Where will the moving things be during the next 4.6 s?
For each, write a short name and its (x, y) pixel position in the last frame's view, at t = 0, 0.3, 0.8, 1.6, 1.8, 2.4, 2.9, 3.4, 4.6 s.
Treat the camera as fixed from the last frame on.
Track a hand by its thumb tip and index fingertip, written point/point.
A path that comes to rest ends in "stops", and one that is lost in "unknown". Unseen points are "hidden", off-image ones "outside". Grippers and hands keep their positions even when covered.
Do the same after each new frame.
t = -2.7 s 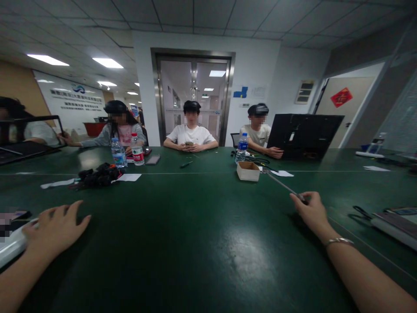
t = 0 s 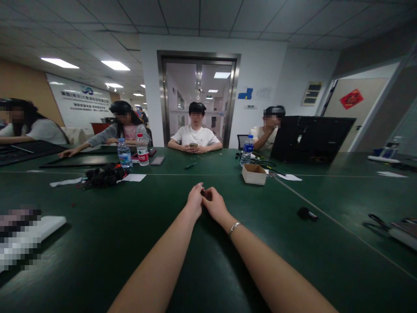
left hand: (200, 185)/(207, 185) (200, 188)/(202, 189) (201, 191)/(199, 188) (203, 191)/(200, 190) (203, 191)/(199, 193) (201, 191)/(200, 188) (203, 191)/(201, 194) (201, 195)/(201, 191) (204, 195)/(200, 195)

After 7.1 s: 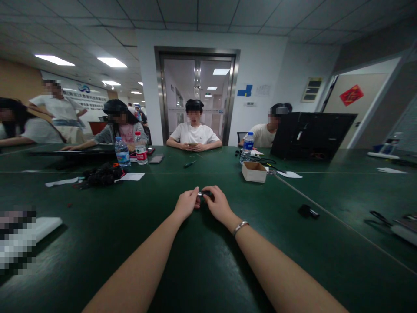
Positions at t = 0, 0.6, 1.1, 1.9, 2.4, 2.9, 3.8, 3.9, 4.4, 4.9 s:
small black USB device: (308, 212) (308, 212) (308, 212) (308, 212) (308, 212) (308, 212) (300, 207) (299, 207) (239, 197) (207, 191)
small black USB device: (204, 195) (204, 194) (205, 195) (204, 195) (201, 188) hidden hidden hidden (60, 227) (60, 227)
left hand: (200, 188)/(200, 197) (201, 189)/(200, 196) (201, 191)/(200, 197) (201, 189)/(200, 196) (198, 183)/(201, 184) (159, 189)/(156, 190) (79, 221)/(76, 223) (78, 220)/(73, 224) (135, 205)/(137, 201) (210, 199)/(207, 190)
right hand: (206, 195)/(202, 192) (206, 196)/(202, 192) (206, 196)/(202, 192) (206, 195)/(202, 192) (202, 192)/(206, 182) (209, 191)/(206, 185) unknown

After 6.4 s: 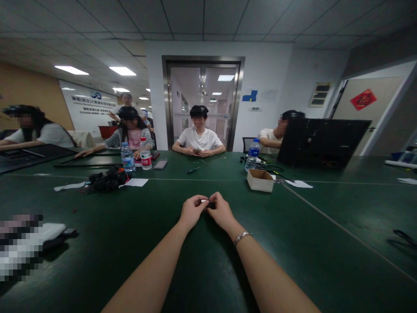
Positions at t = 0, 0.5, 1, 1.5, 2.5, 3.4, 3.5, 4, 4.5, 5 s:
right hand: (208, 209)/(209, 201) (208, 209)/(209, 202) (208, 204)/(212, 199) (211, 194)/(211, 201) stops

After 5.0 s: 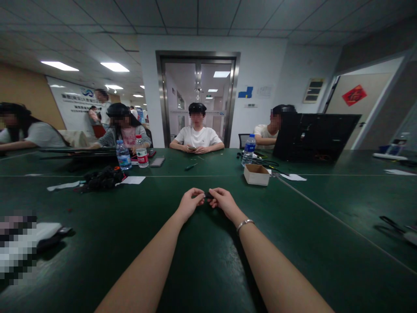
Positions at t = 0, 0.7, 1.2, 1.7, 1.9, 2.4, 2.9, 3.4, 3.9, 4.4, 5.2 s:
left hand: (206, 194)/(204, 194) (206, 194)/(204, 193) (205, 194)/(203, 193) (203, 191)/(203, 193) (203, 196)/(202, 190) (206, 196)/(203, 195) (205, 195)/(202, 191) (202, 194)/(201, 198) (201, 193)/(199, 205) stops
right hand: (209, 190)/(210, 193) (209, 190)/(210, 193) (208, 190)/(210, 193) (208, 192)/(209, 193) (208, 192)/(209, 193) (207, 193)/(209, 193) (206, 198)/(207, 194) (204, 205)/(204, 198) stops

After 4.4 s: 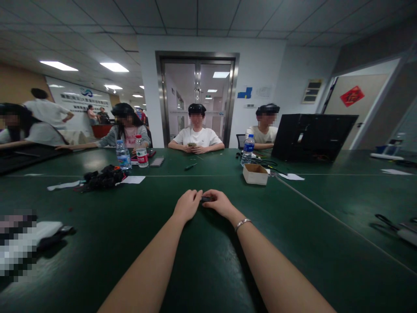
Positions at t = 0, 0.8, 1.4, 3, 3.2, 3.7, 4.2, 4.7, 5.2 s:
small black USB device: (206, 199) (206, 199) (202, 200) (311, 209) (308, 209) (311, 210) (301, 209) (315, 207) (312, 212)
left hand: (201, 193)/(200, 202) (202, 192)/(199, 201) (201, 191)/(199, 204) (98, 224)/(105, 218) (118, 218)/(126, 212) (206, 206)/(213, 203) (212, 208)/(218, 207) (211, 208)/(218, 207) (211, 208)/(213, 205)
right hand: (203, 206)/(202, 198) (203, 205)/(203, 198) (197, 205)/(199, 200) (312, 197)/(306, 202) (305, 196)/(304, 200) (309, 197)/(304, 201) (307, 199)/(301, 210) (305, 204)/(305, 207) (302, 204)/(302, 213)

